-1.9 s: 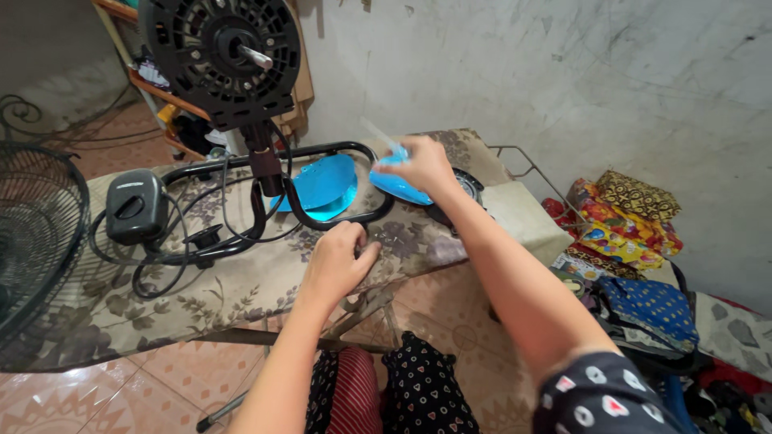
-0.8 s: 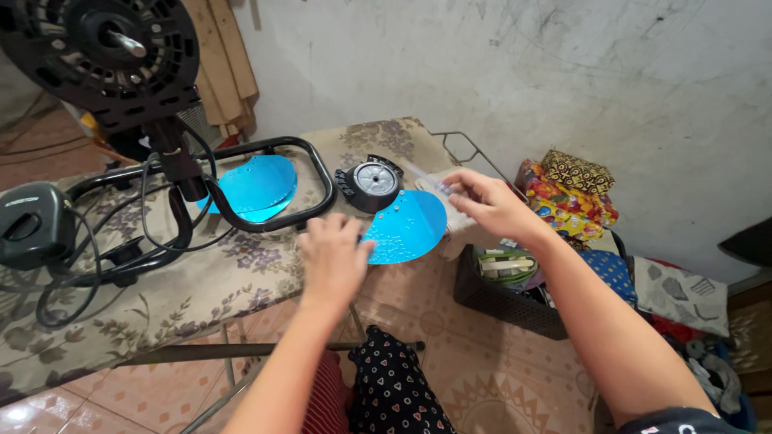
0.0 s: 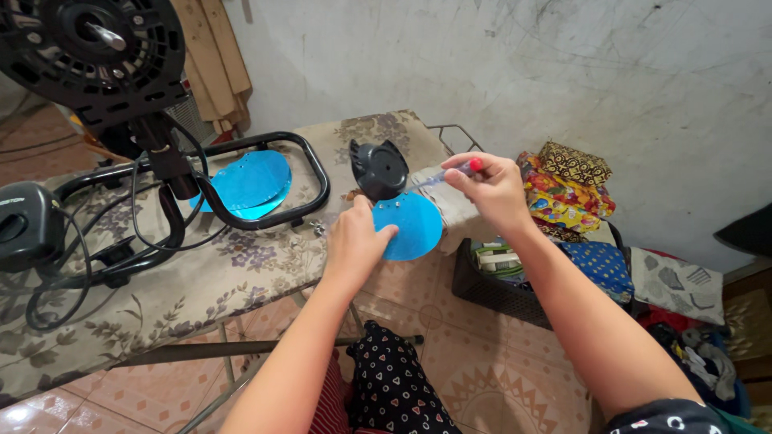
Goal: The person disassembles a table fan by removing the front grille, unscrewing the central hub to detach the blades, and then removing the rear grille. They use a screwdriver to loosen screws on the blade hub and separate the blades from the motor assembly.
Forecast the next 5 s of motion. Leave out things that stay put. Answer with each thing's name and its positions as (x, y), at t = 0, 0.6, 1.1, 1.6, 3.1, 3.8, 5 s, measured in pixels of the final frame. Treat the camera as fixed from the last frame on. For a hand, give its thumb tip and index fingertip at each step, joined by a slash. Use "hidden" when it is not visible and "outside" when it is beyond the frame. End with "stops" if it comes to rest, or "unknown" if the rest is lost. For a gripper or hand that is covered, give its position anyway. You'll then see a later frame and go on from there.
clear screwdriver with red cap: (442, 176) (434, 182) (414, 193) (396, 199) (394, 201) hidden (461, 197)
left hand: (396, 230)/(369, 212) (395, 227)/(374, 212) (395, 228)/(374, 212) (396, 229)/(374, 213) (396, 228)/(374, 211) (396, 224)/(374, 208) (314, 223)/(318, 222)
right hand: (448, 172)/(445, 167) (431, 175)/(432, 176) (421, 180)/(445, 179) (412, 201)/(407, 196) (409, 198)/(409, 192) (420, 204)/(414, 199) (441, 205)/(458, 193)

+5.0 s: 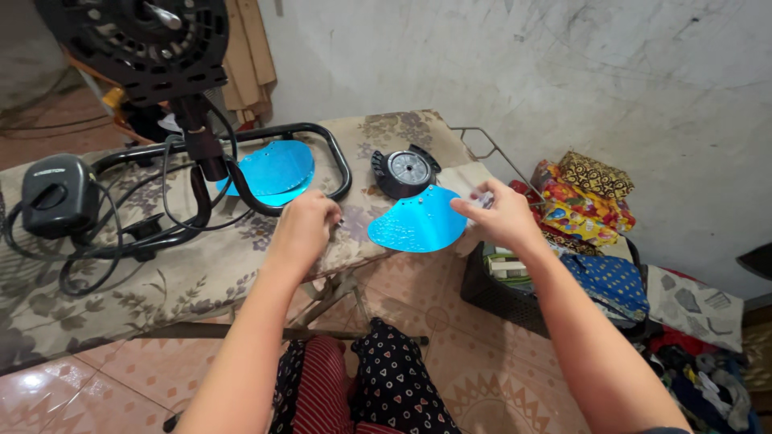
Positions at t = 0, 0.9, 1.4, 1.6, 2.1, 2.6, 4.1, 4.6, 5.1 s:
black fan blade hub: (405, 171) (404, 163) (405, 163) (403, 164) (402, 163) (402, 163) (386, 182) (403, 159) (416, 166)
clear screwdriver with red cap: (480, 199) (453, 188) (449, 189) (444, 188) (429, 190) (428, 191) (461, 202) (479, 202) (484, 192)
left hand: (333, 215)/(336, 214) (425, 224)/(391, 199) (425, 226)/(391, 201) (425, 226)/(391, 201) (426, 225)/(392, 201) (427, 225)/(393, 201) (309, 235)/(308, 219) (382, 204)/(375, 202) (416, 210)/(398, 197)
right hand: (459, 206)/(477, 196) (464, 189)/(460, 182) (458, 184)/(454, 179) (455, 182)/(455, 179) (447, 182)/(440, 177) (446, 183)/(444, 179) (445, 219)/(449, 222) (459, 217)/(464, 222) (481, 198)/(482, 198)

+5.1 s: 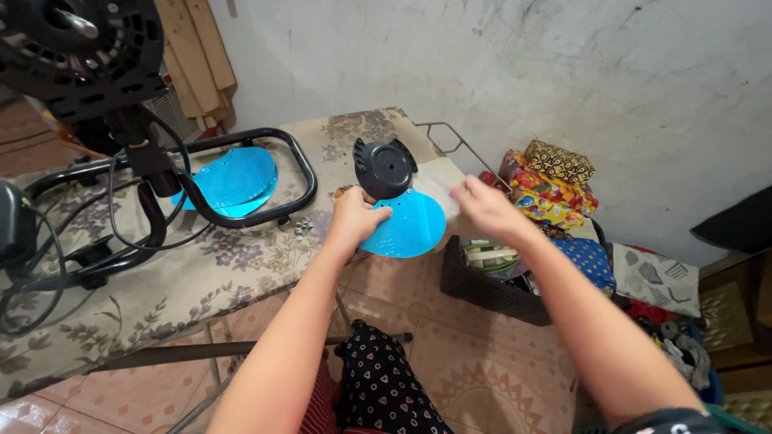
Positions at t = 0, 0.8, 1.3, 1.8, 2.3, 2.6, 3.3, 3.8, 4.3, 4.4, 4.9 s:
clear screwdriver with red cap: (454, 189) (435, 178) (417, 183) (416, 186) (418, 185) (419, 185) (426, 184) (425, 185) (422, 185) (422, 184) (437, 179)
right hand: (451, 195)/(452, 195) (445, 179)/(453, 177) (436, 173)/(442, 172) (438, 183)/(437, 176) (446, 177)/(456, 177) (441, 184)/(439, 180) (447, 180)/(457, 177) (444, 185)/(452, 176) (441, 180)/(444, 173) (443, 178)/(447, 173) (424, 193)/(436, 178)

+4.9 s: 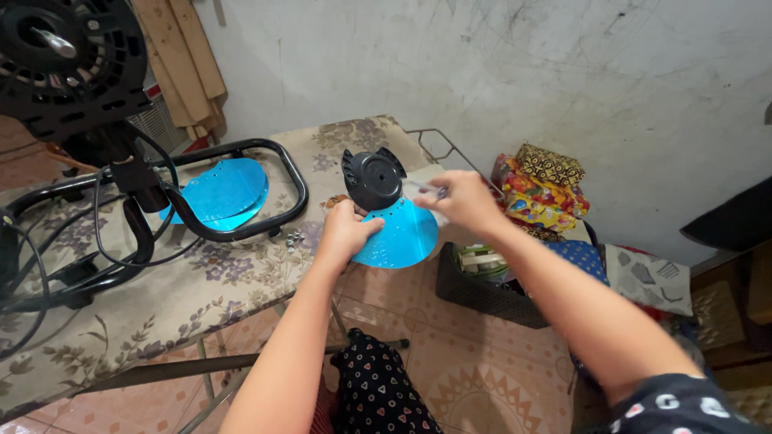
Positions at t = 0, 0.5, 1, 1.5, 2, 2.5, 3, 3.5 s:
blue fan blade: (398, 236) (393, 236) (403, 258) (374, 264) (303, 230) (244, 185) stops
black fan blade hub: (374, 178) (365, 181) (344, 198) (344, 198) (344, 198) (344, 198) (361, 178) (318, 238)
clear screwdriver with red cap: (428, 188) (407, 188) (347, 222) (307, 218) (333, 161) (399, 178) (399, 183) (348, 162)
left hand: (381, 224)/(365, 215) (376, 220)/(347, 209) (371, 280)/(351, 247) (353, 274)/(333, 274) (256, 238)/(253, 247) (262, 210)/(225, 192) (370, 177)/(325, 185) (301, 248)/(300, 228)
right hand: (416, 202)/(428, 186) (399, 196)/(404, 188) (340, 206)/(339, 198) (309, 232)/(307, 220) (339, 182)/(339, 171) (394, 193)/(392, 189) (400, 189)/(395, 189) (358, 178)/(355, 162)

